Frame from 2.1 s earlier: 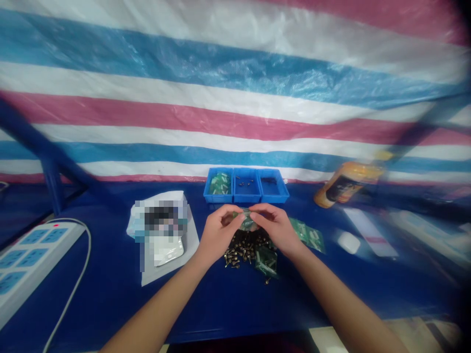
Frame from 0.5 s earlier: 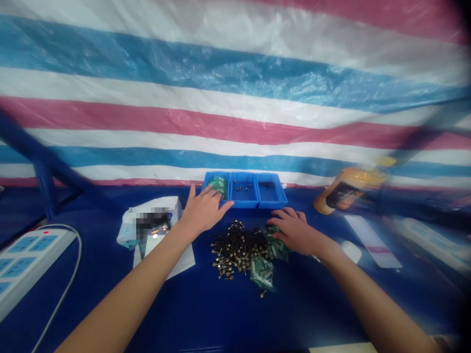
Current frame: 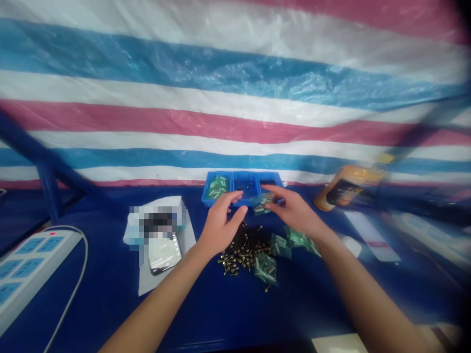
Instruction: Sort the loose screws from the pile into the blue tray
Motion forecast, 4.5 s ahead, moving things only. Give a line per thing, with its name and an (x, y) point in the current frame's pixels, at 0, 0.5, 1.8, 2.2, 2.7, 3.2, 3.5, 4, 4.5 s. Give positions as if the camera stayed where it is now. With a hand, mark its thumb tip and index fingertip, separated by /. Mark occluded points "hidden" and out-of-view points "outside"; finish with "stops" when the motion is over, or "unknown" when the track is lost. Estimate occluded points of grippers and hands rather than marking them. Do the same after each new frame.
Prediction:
small green plastic packet: (262, 203) (238, 212) (244, 213) (241, 213) (244, 220) (222, 181) (222, 185) stops
left hand: (244, 208)/(244, 194) (239, 215)/(237, 220) (240, 213)/(240, 219) (242, 219)/(238, 203) (248, 227)/(243, 223) (231, 186)/(219, 180) (234, 193)/(226, 188) (232, 187)/(224, 184) (231, 183)/(222, 180)
right hand: (267, 205)/(260, 189) (245, 214)/(245, 218) (249, 211)/(249, 217) (250, 211)/(250, 219) (250, 210)/(248, 220) (260, 201)/(255, 203) (263, 199)/(258, 202) (261, 202)/(257, 204) (268, 205)/(265, 210)

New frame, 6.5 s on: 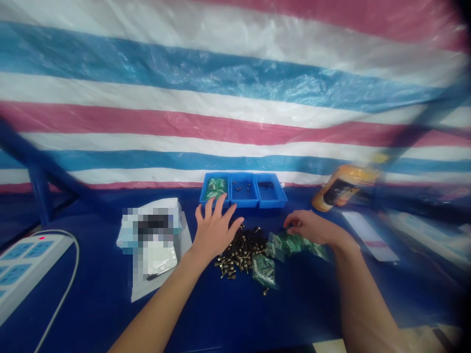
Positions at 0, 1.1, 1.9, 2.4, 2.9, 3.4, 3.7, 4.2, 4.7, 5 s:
small green plastic packet: (294, 241) (243, 214) (234, 198) (217, 187) stops
small green plastic packet: (276, 246) (276, 246) (276, 246) (276, 246) (276, 246) (276, 246) (278, 242) (266, 227) (249, 213) (249, 214)
left hand: (240, 219)/(237, 207) (244, 221)/(243, 228) (228, 203)/(220, 197) (214, 191)/(216, 187) (214, 192)/(217, 192) (221, 195)/(218, 202) (233, 209)/(230, 204) (254, 232)/(252, 221) (245, 219)/(243, 224) (246, 221)/(245, 222)
right hand: (289, 229)/(287, 228) (247, 225)/(244, 222) (256, 209)/(254, 210) (267, 202)/(264, 206) (260, 211)/(257, 212) (271, 251)/(268, 231) (273, 245)/(266, 232) (270, 217)/(269, 216) (253, 221)/(252, 220) (250, 222)/(250, 223)

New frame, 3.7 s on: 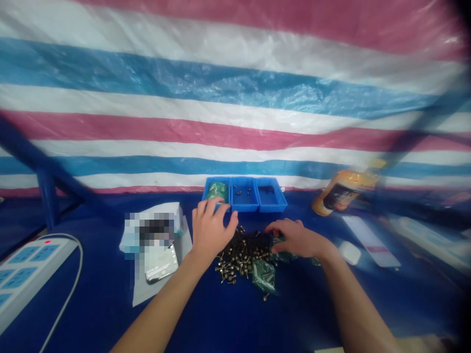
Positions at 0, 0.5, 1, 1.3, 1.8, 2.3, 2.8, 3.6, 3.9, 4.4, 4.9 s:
small green plastic packet: (279, 246) (266, 231) (249, 217) (249, 218) (247, 218) (247, 218) (221, 185) (219, 189) stops
left hand: (234, 213)/(231, 208) (254, 237)/(253, 225) (246, 224)/(243, 228) (247, 225)/(246, 227) (246, 223)/(238, 211) (246, 224)/(241, 210) (221, 186)/(213, 177) (218, 183)/(217, 179) (221, 184)/(219, 180) (218, 186)/(218, 185) (223, 187)/(224, 192)
right hand: (273, 250)/(267, 236) (270, 222)/(269, 220) (254, 225)/(253, 224) (250, 226)/(251, 228) (248, 226)/(249, 225) (249, 224)/(252, 228) (260, 210)/(256, 211) (255, 216)/(252, 215) (255, 217)/(251, 216) (256, 217)/(252, 215) (266, 208)/(262, 207)

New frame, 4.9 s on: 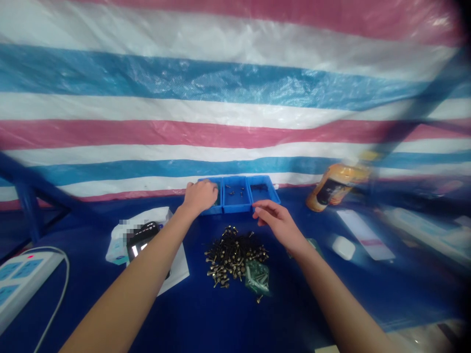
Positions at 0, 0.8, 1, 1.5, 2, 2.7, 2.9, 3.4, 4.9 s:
small green plastic packet: (292, 242) (285, 243) (270, 226) (241, 223) (236, 220) (210, 192) (210, 191) (210, 193) (207, 194)
small green plastic packet: (314, 248) (314, 248) (314, 248) (314, 248) (314, 248) (314, 248) (314, 248) (314, 248) (284, 240)
left hand: (215, 189)/(216, 193) (223, 233)/(232, 231) (243, 232)/(248, 225) (242, 226)/(240, 230) (236, 223)/(236, 231) (202, 191)/(194, 181) (207, 200)/(211, 196) (207, 199)/(203, 194) (228, 208)/(230, 204)
right hand: (256, 208)/(253, 207) (286, 230)/(276, 223) (273, 216)/(265, 210) (251, 215)/(251, 199) (241, 225)/(244, 229) (250, 213)/(249, 213) (254, 211)/(252, 211) (309, 247)/(307, 237) (294, 239)/(291, 226)

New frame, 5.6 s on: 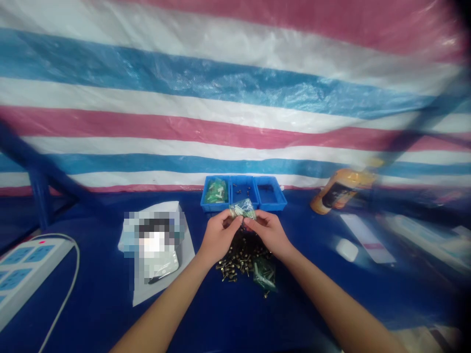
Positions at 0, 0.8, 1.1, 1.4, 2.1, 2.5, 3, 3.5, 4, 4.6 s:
small green plastic packet: (242, 211) (243, 212) (243, 213) (243, 216) (249, 223) (250, 224) (254, 220) (218, 192) stops
left hand: (242, 218)/(242, 221) (243, 219)/(243, 220) (243, 219)/(240, 221) (243, 220)/(237, 224) (251, 224)/(250, 232) (250, 225)/(246, 234) (247, 221)/(245, 233) (215, 190)/(216, 200) (203, 185)/(201, 186) (207, 189)/(210, 187)
right hand: (246, 220)/(244, 221) (246, 220)/(247, 226) (247, 221)/(247, 223) (248, 219)/(252, 227) (252, 219)/(252, 234) (252, 221)/(255, 235) (255, 213)/(254, 229) (257, 208)/(255, 218) (245, 220)/(247, 227) (244, 223)/(245, 228)

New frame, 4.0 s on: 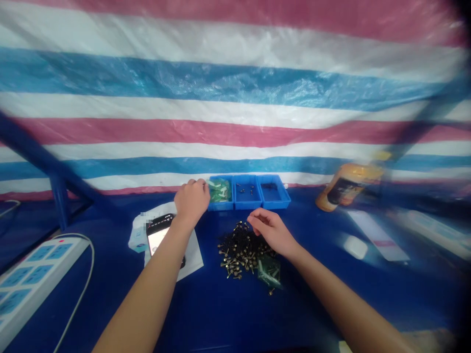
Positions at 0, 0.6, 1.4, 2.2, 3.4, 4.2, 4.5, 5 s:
small green plastic packet: (269, 272) (269, 272) (269, 272) (268, 266) (266, 226) (259, 219) (258, 219) (257, 213)
left hand: (207, 185)/(206, 186) (212, 188)/(215, 187) (220, 187)/(228, 184) (216, 187)/(225, 184) (263, 230)/(258, 236) (257, 224)/(252, 231) (257, 224)/(251, 230) (255, 220)/(250, 221)
right hand: (249, 218)/(251, 225) (248, 220)/(249, 226) (248, 223)/(247, 227) (272, 276)/(257, 249) (267, 220)/(269, 217) (262, 212)/(261, 217) (261, 211)/(262, 217) (257, 215)/(256, 219)

